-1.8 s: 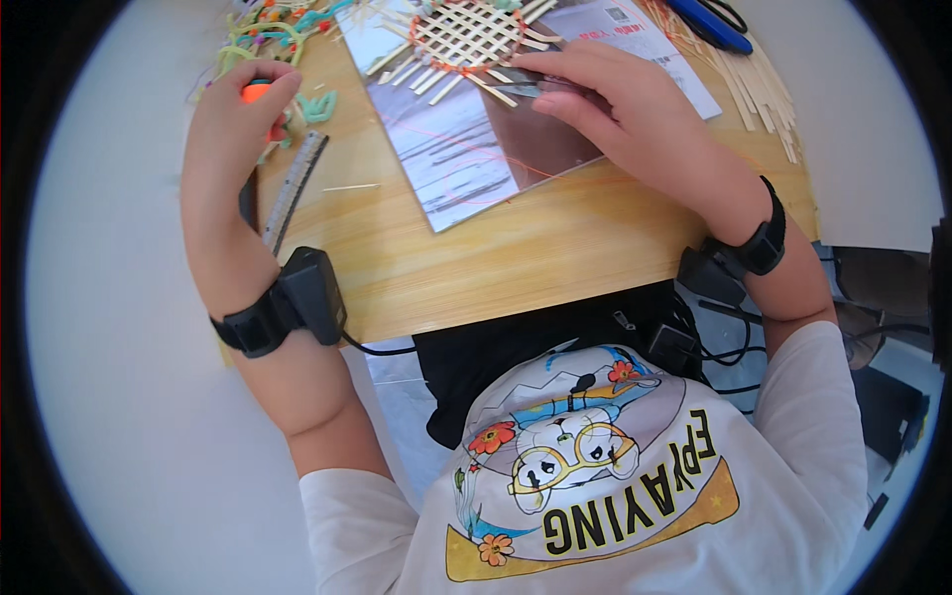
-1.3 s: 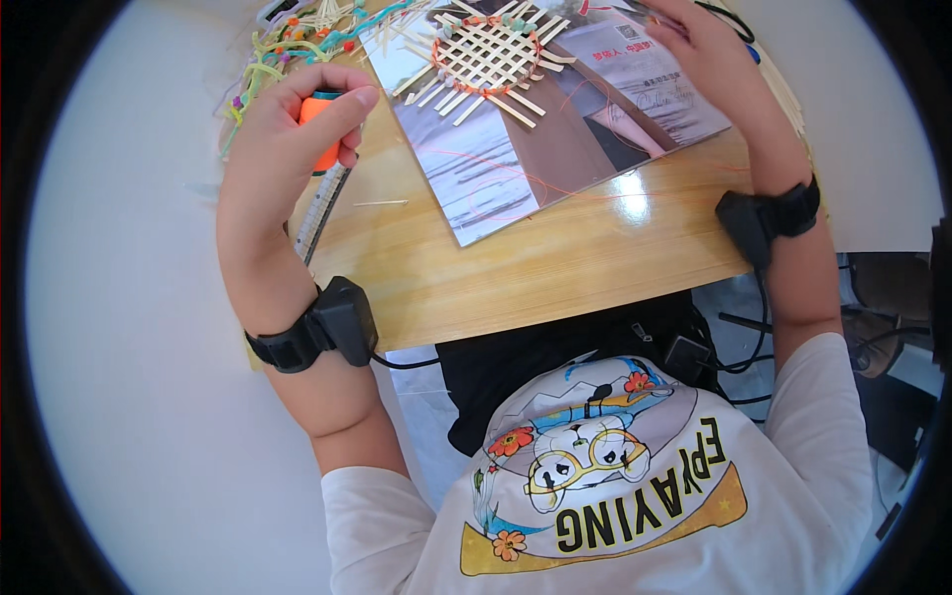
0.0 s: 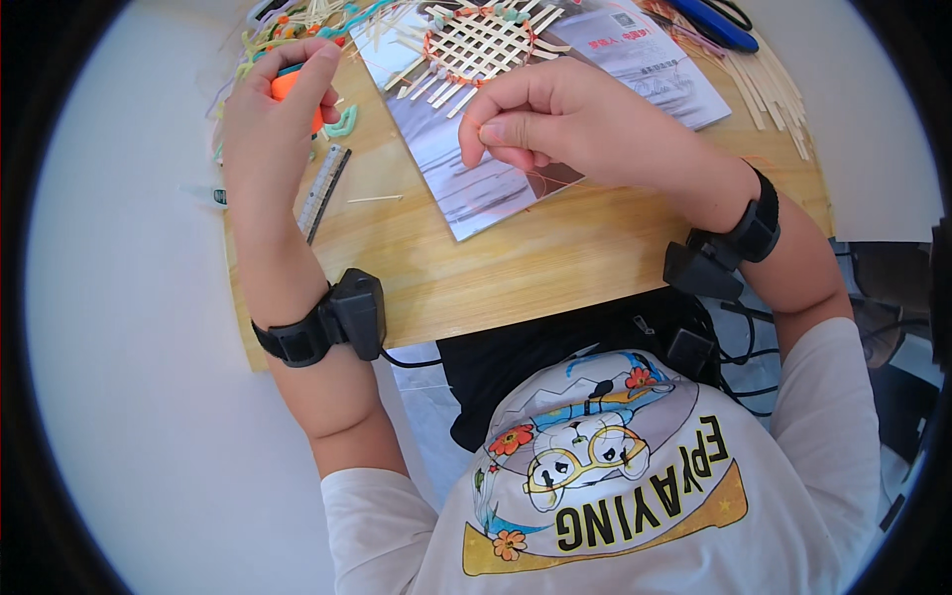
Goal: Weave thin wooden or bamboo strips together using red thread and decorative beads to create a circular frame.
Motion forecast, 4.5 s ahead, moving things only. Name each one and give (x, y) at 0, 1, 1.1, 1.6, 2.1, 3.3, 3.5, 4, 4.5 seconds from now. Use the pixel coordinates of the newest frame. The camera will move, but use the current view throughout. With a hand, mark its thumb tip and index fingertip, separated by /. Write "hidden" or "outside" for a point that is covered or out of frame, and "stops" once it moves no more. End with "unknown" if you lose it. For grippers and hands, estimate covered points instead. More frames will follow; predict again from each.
orange thread spool: (295, 95) (320, 106) (300, 91) (312, 77) (250, 119) (268, 155) stops
length of orange-red thread: (535, 171) hidden hidden (516, 200) (540, 171) (578, 136) (573, 134) (547, 115) (555, 137)
left hand: (335, 50)/(329, 57) (345, 40)/(358, 45) (349, 40)/(352, 47) (363, 49)/(351, 51) (283, 93)/(274, 99) (541, 97)/(535, 85) (529, 78)/(520, 81) (507, 56)/(512, 57) (550, 67)/(570, 58)
right hand: (487, 141)/(479, 164) (458, 168)/(423, 159) (464, 172)/(446, 188) (503, 174)/(501, 199) (524, 133)/(502, 153) (579, 38)/(553, 55) (574, 57)/(553, 71) (553, 92)/(553, 131) (582, 48)/(567, 91)

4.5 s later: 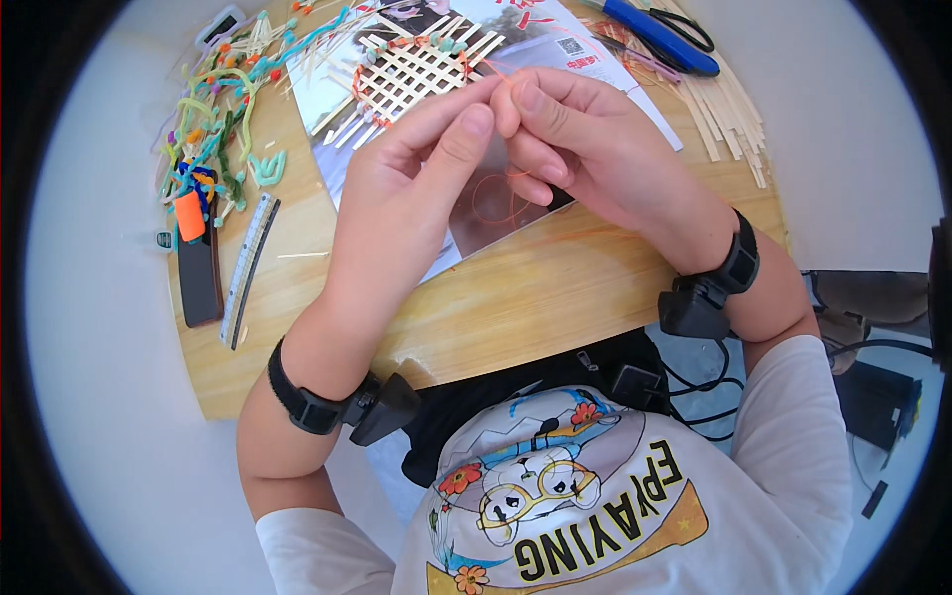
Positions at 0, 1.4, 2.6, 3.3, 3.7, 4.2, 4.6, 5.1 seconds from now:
length of orange-red thread: (494, 186) (506, 178) (508, 185) (442, 103) (437, 131) (482, 167) (563, 147) (529, 115)
left hand: (487, 110)/(512, 94) (482, 123)/(479, 102) (504, 144)/(478, 69) (282, 219)/(311, 238) (234, 359)/(239, 374) (208, 271)/(224, 251) (544, 110)/(522, 64) (509, 103)/(525, 95)
right hand: (525, 85)/(506, 137) (539, 80)/(526, 77) (509, 115)/(485, 114) outside outside outside (551, 72)/(529, 80) (591, 21)/(560, 46)

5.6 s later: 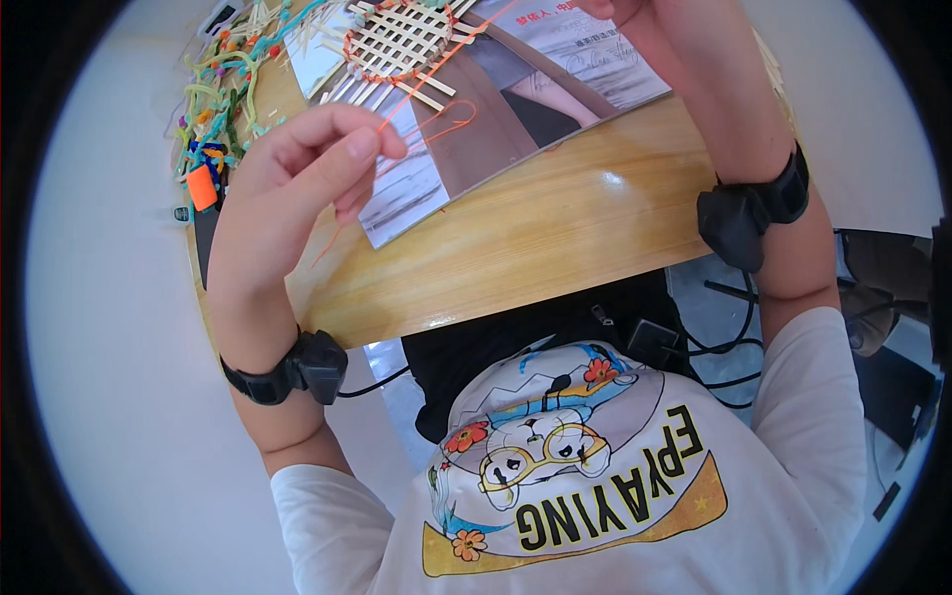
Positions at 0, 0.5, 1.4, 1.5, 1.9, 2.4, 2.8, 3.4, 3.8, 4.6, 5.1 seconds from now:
length of orange-red thread: (428, 107) (364, 83) (505, 80) (489, 70) (477, 80) (465, 80) (477, 89) (482, 73) (458, 65) (470, 59) (446, 95)
left hand: (367, 135)/(393, 155) (241, 264)/(248, 273) (474, 65)/(491, 41) (466, 70)/(482, 51) (453, 71)/(462, 67) (440, 70)/(445, 71) (455, 79)/(451, 77) (454, 90)/(456, 52) (451, 95)/(468, 68) (437, 79)/(427, 39) (435, 72)/(431, 52)
right hand: outside outside (488, 36)/(467, 42) (485, 38)/(468, 42) (495, 29)/(479, 34) outside (498, 76)/(475, 53) (492, 30)/(455, 57) (489, 40)/(461, 80) (497, 34)/(460, 57) (459, 92)/(442, 108)

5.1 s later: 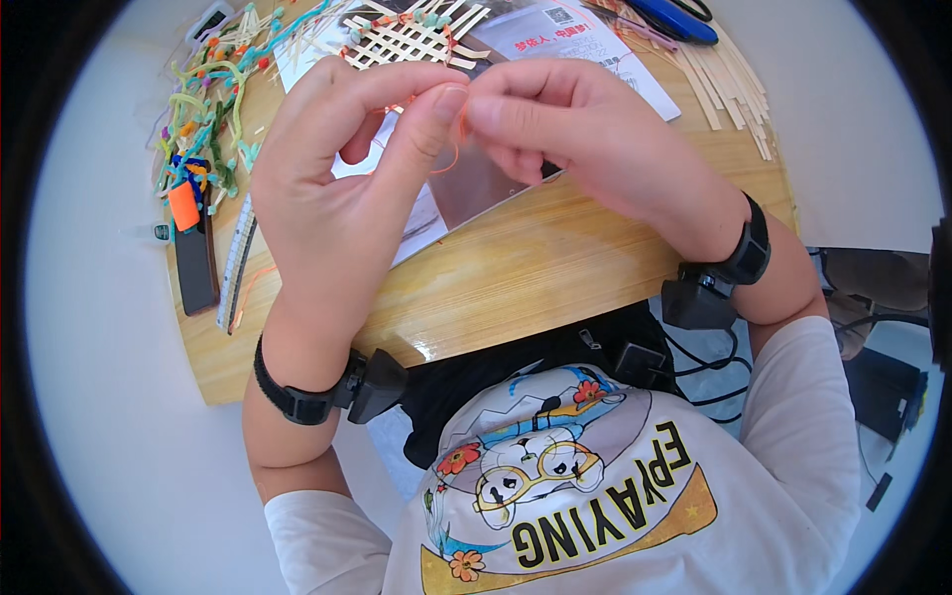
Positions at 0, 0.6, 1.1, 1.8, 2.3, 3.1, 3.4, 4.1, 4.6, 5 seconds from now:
length of orange-red thread: (457, 126) (462, 128) (493, 119) (459, 99) (459, 97) (462, 96) (466, 96) (447, 77) (443, 96) (454, 103)
left hand: (447, 102)/(444, 79) (452, 106)/(451, 84) (459, 123)/(474, 79) (451, 108)/(435, 81) (447, 109)/(437, 83) (444, 91)/(440, 72) (451, 99)/(447, 77) (416, 73)/(413, 68) (420, 84)/(416, 78) (440, 91)/(433, 84)
right hand: (473, 126)/(449, 138) (480, 107)/(467, 113) (509, 72)/(460, 102) (507, 91)/(468, 96) (499, 103)/(476, 93) (506, 122)/(499, 88) (497, 110)/(491, 77) (542, 79)/(549, 58) (530, 27)/(527, 27) (479, 119)/(469, 105)

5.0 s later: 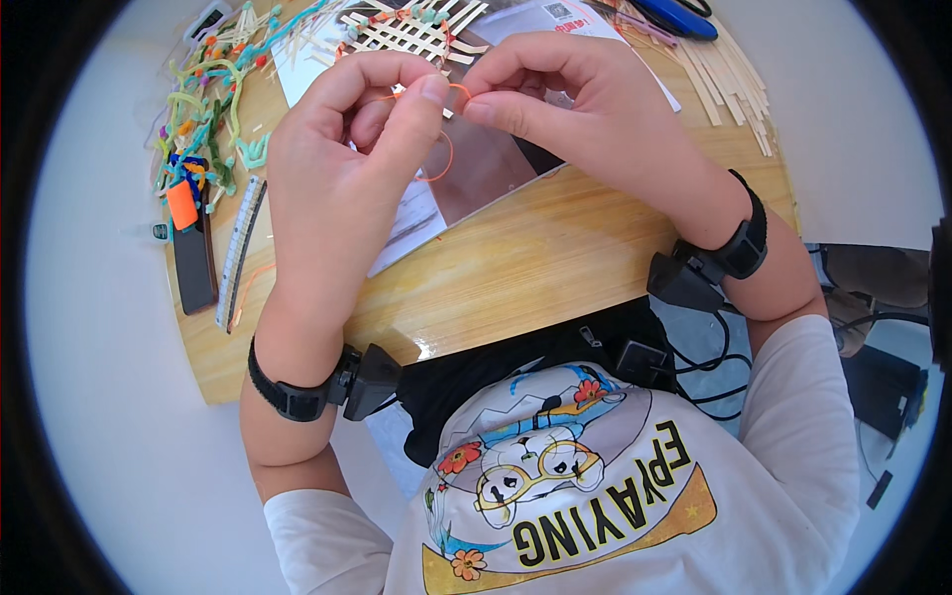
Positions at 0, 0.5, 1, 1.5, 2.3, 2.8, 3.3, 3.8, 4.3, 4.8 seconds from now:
length of orange-red thread: (451, 98) (473, 101) (485, 120) (479, 116) (461, 100) (474, 98) (465, 94) (469, 96) (465, 93) (460, 94)
left hand: (436, 87)/(430, 80) (447, 83)/(455, 49) (457, 125)/(475, 89) (459, 141)/(466, 116) (450, 116)/(440, 87) (441, 121)/(445, 92) (444, 109)/(443, 98) (449, 115)/(447, 99) (442, 112)/(436, 100) (435, 115)/(425, 106)
right hand: (475, 115)/(466, 100) (485, 89)/(470, 106) (494, 80)/(461, 111) (492, 89)/(451, 121) (502, 105)/(475, 82) (509, 114)/(486, 95) (502, 127)/(495, 106) unknown

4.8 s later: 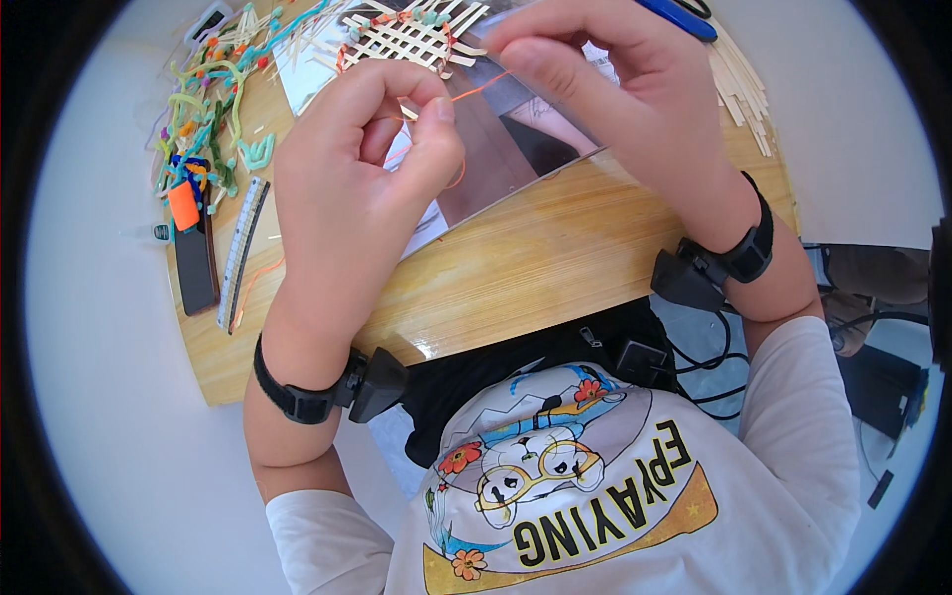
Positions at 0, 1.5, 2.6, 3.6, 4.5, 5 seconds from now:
length of orange-red thread: (461, 97) (479, 114) (472, 99) (470, 95) (482, 123) (486, 121)
left hand: (436, 116)/(427, 108) (456, 124)/(458, 92) (449, 113)/(448, 91) (448, 108)/(447, 94) (464, 127)/(456, 117) (460, 124)/(451, 118)
right hand: (528, 49)/(527, 42) (495, 92)/(466, 102) (496, 113)/(484, 101) (495, 113)/(475, 66) (495, 125)/(484, 129) (505, 106)/(500, 113)

